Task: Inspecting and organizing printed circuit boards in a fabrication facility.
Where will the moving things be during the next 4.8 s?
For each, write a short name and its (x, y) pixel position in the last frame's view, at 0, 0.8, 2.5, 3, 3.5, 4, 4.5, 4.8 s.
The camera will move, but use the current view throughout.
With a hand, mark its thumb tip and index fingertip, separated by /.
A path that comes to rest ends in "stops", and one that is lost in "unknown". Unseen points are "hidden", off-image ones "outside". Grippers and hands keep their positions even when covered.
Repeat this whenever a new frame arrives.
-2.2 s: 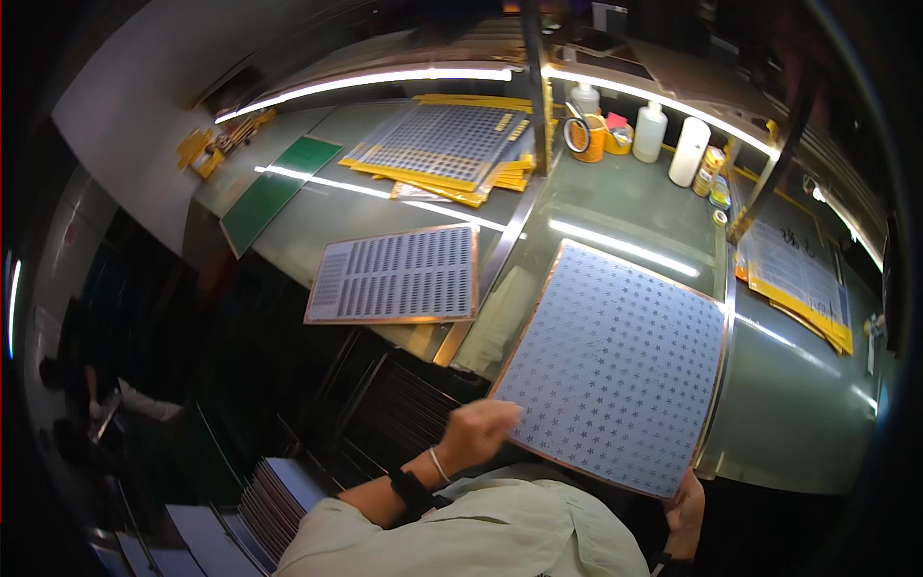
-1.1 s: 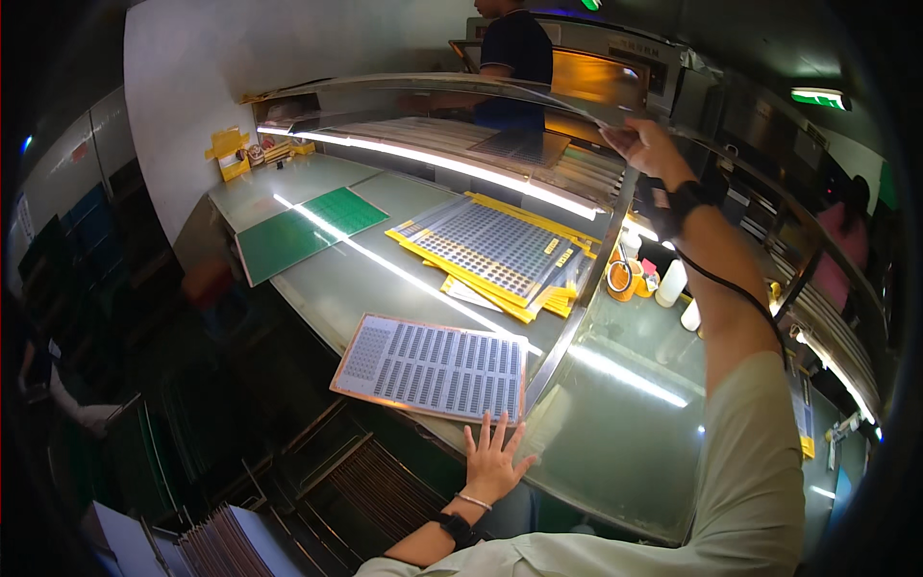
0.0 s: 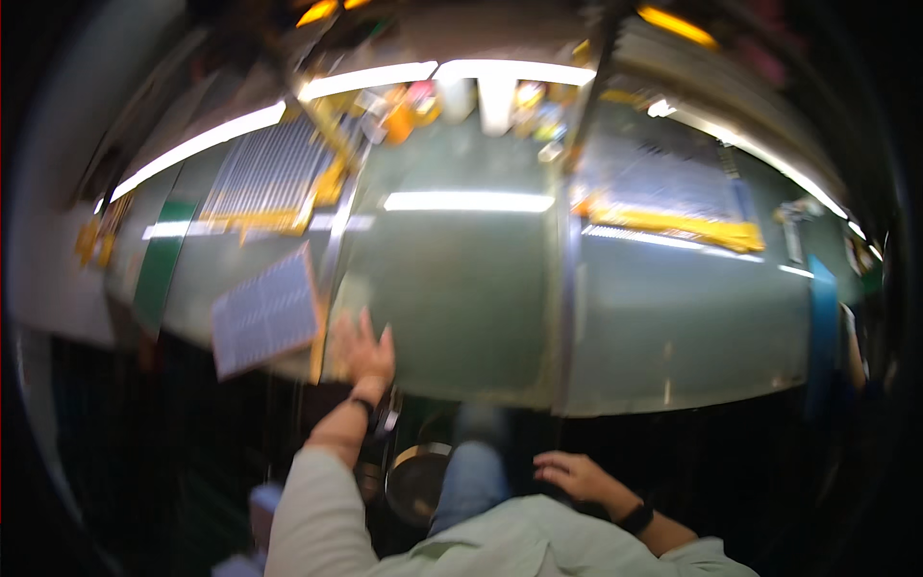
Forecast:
metal rack partly filled with boards: (333, 414) (333, 414) (333, 414) (344, 415) (352, 416) (350, 438) (361, 469) (367, 511)
round metal stool: (421, 483) (436, 480) (406, 373) (406, 373) (406, 373) (406, 373) hidden hidden
left hand: (386, 333)/(362, 311) (393, 328)/(365, 307) (372, 462)/(377, 466) (356, 455)/(362, 467) (353, 463)/(366, 458) (354, 497)/(370, 492) (375, 554)/(391, 545) outside
right hand: (547, 473)/(539, 462) (451, 430)/(454, 440) (380, 394)/(382, 391) (378, 358)/(384, 354) (387, 375)/(384, 365) (397, 371)/(402, 378) (412, 390)/(417, 392) (400, 414)/(401, 423)

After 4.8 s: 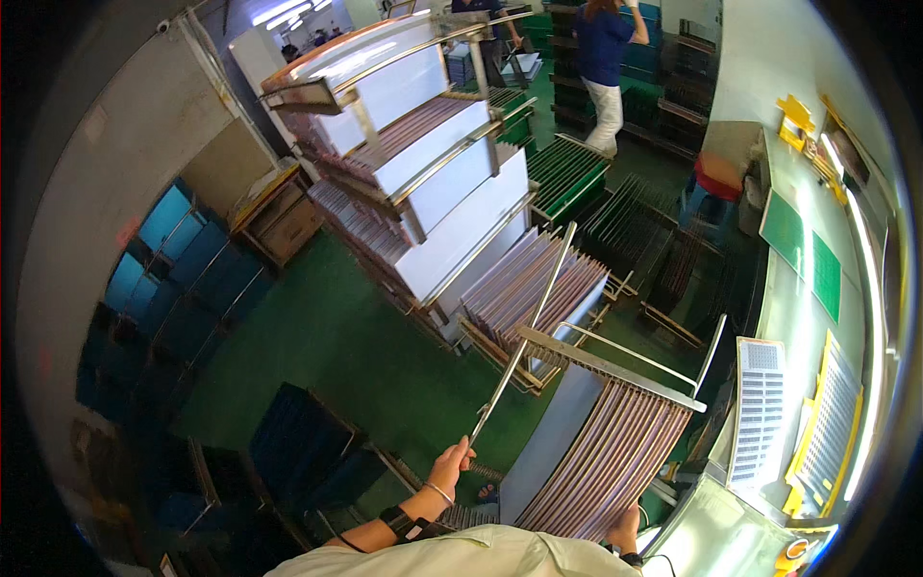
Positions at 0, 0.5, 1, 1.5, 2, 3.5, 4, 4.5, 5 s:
metal rack partly filled with boards: (584, 447) (455, 466) (325, 443) (281, 404) (270, 333) (267, 209) (282, 177) (321, 152) (341, 125)
left hand: (463, 439)/(473, 455) (339, 497)/(357, 505) (298, 540)/(314, 544) (279, 513)/(291, 513) (244, 418)/(253, 419) (230, 236)/(235, 238) (249, 194)/(252, 197) (289, 169)/(292, 171) (308, 141)/(313, 142)
right hand: (631, 496)/(620, 488) (565, 467)/(548, 464) (430, 399)/(424, 415) (352, 355)/(347, 371) (336, 298)/(328, 311) (304, 206)/(300, 213) (308, 180)/(305, 184) (340, 153)/(340, 158) (364, 122)/(363, 127)

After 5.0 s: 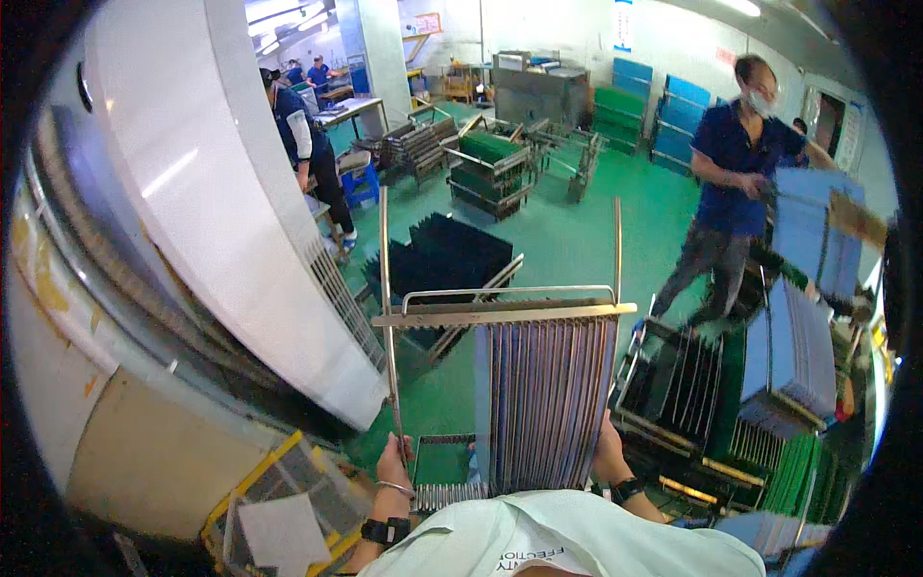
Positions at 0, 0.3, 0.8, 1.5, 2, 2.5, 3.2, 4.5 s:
metal rack partly filled with boards: (519, 404) (529, 313) (553, 233) (568, 173) (575, 180) (562, 207) (553, 205) hidden
left hand: (385, 431)/(403, 435) (418, 324)/(436, 333) (474, 233)/(485, 241) (518, 169)/(521, 174) (534, 179)/(534, 183) (531, 202)/(531, 206) (532, 225)/(528, 230) (613, 188)/(605, 189)
right hand: (607, 409)/(584, 410) (607, 338)/(586, 342) (608, 260)/(593, 266) (611, 196)/(601, 201) (607, 197)/(599, 202) (590, 227)/(583, 229) (584, 222)/(582, 227) (529, 284)/(530, 289)

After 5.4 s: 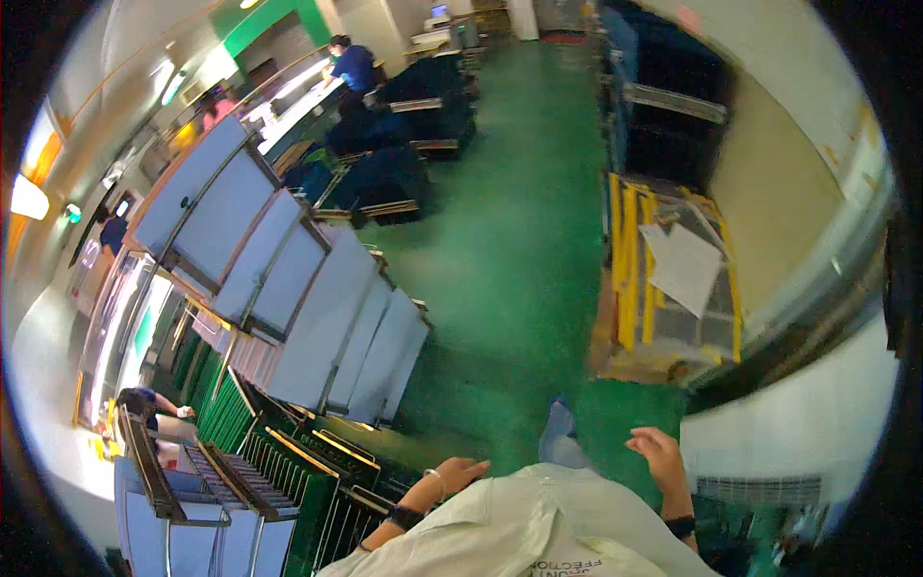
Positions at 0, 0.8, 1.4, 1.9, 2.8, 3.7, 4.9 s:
metal rack of large pale blue boards: hidden hidden (242, 279) (242, 279) (242, 279) (242, 279) (265, 297)
left hand: (484, 464)/(473, 479) (444, 210)/(450, 225) (386, 186)/(393, 196) (314, 188)/(319, 193) (235, 246)/(238, 244) (243, 282)/(259, 284) (272, 296)/(275, 295)
right hand: (638, 439)/(631, 435) (510, 155)/(508, 154) (381, 117)/(378, 118) (316, 131)/(313, 133) (214, 195)/(212, 198) (234, 265)/(235, 270) (255, 282)/(258, 285)

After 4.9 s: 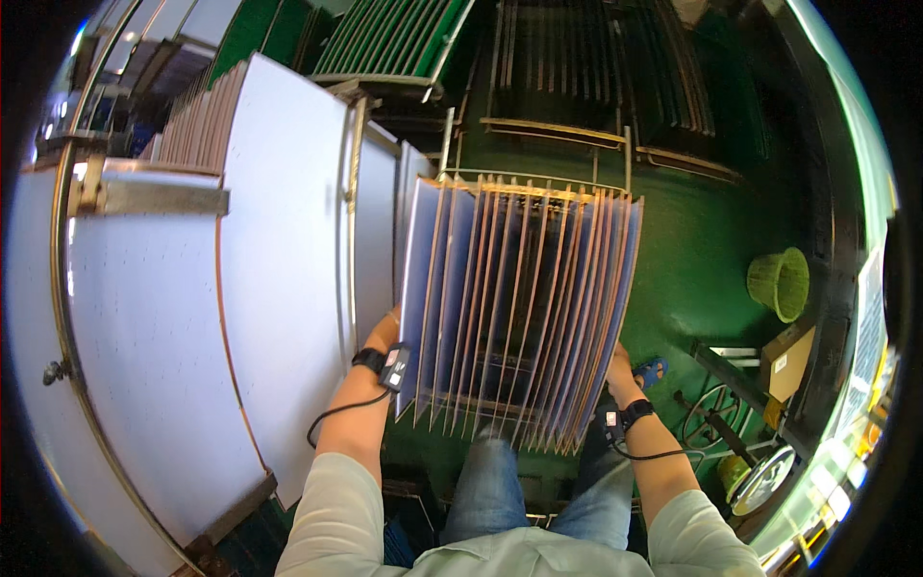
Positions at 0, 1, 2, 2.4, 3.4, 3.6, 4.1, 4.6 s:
metal rack of large pale blue boards: (516, 306) (668, 354) (659, 322) (657, 301) (659, 298) (661, 298) (669, 295) (674, 294)
left hand: (415, 304)/(429, 310) (594, 335)/(603, 341) (604, 305)/(609, 316) (583, 314)/(585, 321) (585, 352)/(602, 364) (587, 353)/(604, 364) (587, 353)/(603, 367) (532, 388)/(536, 396)
right hand: (601, 340)/(595, 335) (704, 406)/(704, 394) (715, 352)/(705, 349) (730, 364)/(724, 356) (649, 397)/(647, 388) (652, 398)/(649, 388) (672, 382)/(665, 376) (641, 401)/(630, 400)

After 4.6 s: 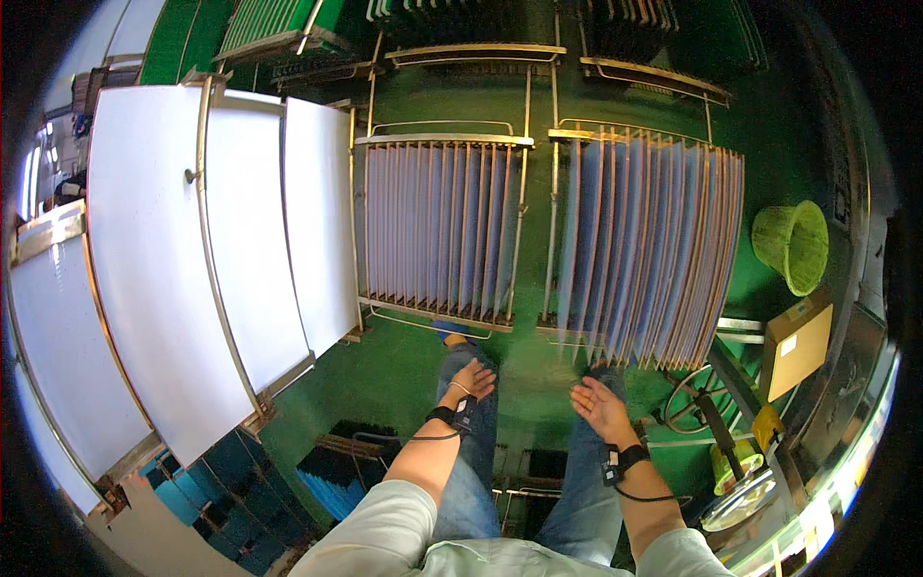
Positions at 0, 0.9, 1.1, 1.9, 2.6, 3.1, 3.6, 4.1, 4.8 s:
metal rack of lavender boards: (440, 228) (440, 228) (440, 228) (440, 228) (448, 227) (456, 222) (461, 229) stops
round metal stool: (740, 502) (740, 502) (740, 502) (740, 502) (740, 502) (740, 502) (740, 502) (722, 503) (592, 506)
left hand: (473, 356)/(482, 365) (437, 364)/(449, 368) (441, 336)/(463, 339) (443, 326)/(472, 326) (376, 310)/(393, 323) (385, 309)/(403, 318) (443, 388)/(448, 387) (434, 429)/(434, 426) (511, 451)/(491, 424)
right hand: (599, 383)/(587, 379) (555, 400)/(547, 395) (565, 423)/(557, 419) (574, 443)/(566, 438) (501, 364)/(497, 332) (493, 367)/(494, 338) (685, 515)/(673, 499) (700, 495)/(700, 484) (533, 490)/(520, 473)

